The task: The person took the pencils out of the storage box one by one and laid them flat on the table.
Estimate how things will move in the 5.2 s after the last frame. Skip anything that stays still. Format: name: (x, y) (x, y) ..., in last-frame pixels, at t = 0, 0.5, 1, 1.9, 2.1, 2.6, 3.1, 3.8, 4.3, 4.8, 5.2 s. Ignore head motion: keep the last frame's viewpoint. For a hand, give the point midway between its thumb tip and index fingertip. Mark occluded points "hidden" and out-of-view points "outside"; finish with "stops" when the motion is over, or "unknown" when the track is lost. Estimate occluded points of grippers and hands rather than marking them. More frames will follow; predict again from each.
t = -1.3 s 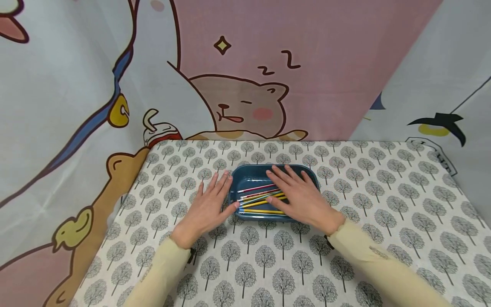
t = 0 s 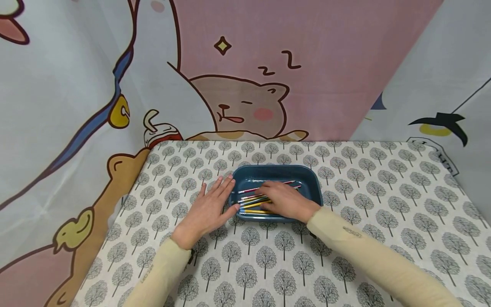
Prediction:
yellow pencil with blue eraser: (266, 202) (268, 203) (268, 204) (269, 203) (270, 202) (279, 196) (304, 187) (341, 185) (353, 189) (357, 191) (360, 194)
right hand: (262, 201) (263, 203) (265, 207) (267, 207) (268, 204) (275, 196) (301, 188) (336, 185) (347, 188) (352, 191) (355, 193)

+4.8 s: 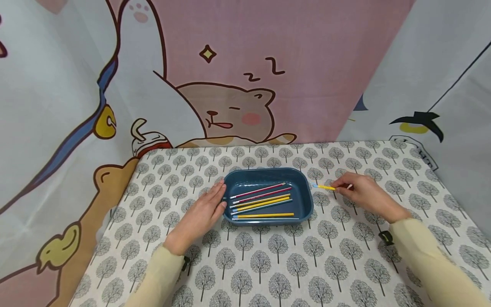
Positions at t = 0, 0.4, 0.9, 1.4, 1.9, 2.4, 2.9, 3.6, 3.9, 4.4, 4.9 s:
right hand: (340, 190) (343, 192) (344, 194) (343, 194) (336, 179) (293, 167) (257, 173) (239, 180) (241, 183) (246, 190) (249, 194)

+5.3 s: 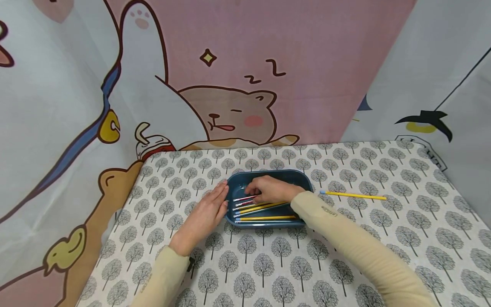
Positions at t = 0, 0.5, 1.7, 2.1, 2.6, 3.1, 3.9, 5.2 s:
red pencil with white eraser: (261, 194) (263, 197) (265, 195) (265, 188) (268, 178) (277, 172) (306, 175) (356, 193)
right hand: (253, 199) (257, 200) (258, 198) (257, 188) (257, 177) (268, 168) (299, 173) (346, 191)

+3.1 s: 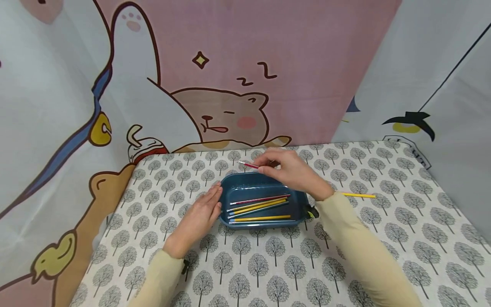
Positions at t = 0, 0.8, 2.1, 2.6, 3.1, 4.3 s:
red pencil with white eraser: (270, 171) (297, 174) (346, 191) (348, 196) (347, 199) (346, 201)
right hand: (262, 169) (292, 172) (336, 190) (339, 196) (339, 199) (337, 202)

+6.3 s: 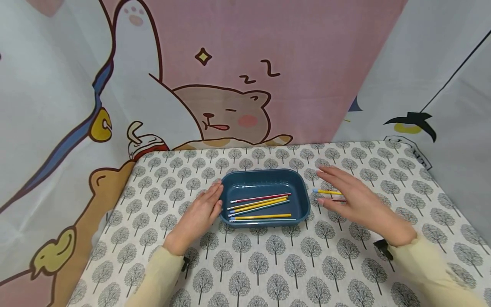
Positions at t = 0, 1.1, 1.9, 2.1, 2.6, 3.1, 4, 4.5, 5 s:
right hand: (323, 187) (254, 179) (239, 187) (240, 188) (244, 194) (248, 201) (251, 203) (252, 203) (251, 199)

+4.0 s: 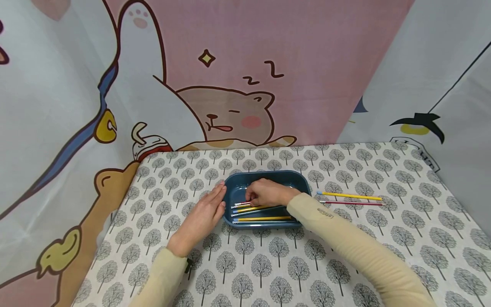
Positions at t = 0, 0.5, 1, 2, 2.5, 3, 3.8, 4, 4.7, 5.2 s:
red pencil with white eraser: (264, 201) (264, 201) (264, 198) (263, 183) (266, 180) (274, 183) (301, 187) (306, 190) (327, 197) (341, 201)
right hand: (254, 205) (255, 205) (254, 201) (252, 184) (255, 180) (263, 183) (289, 188) (295, 190) (318, 195) (330, 201)

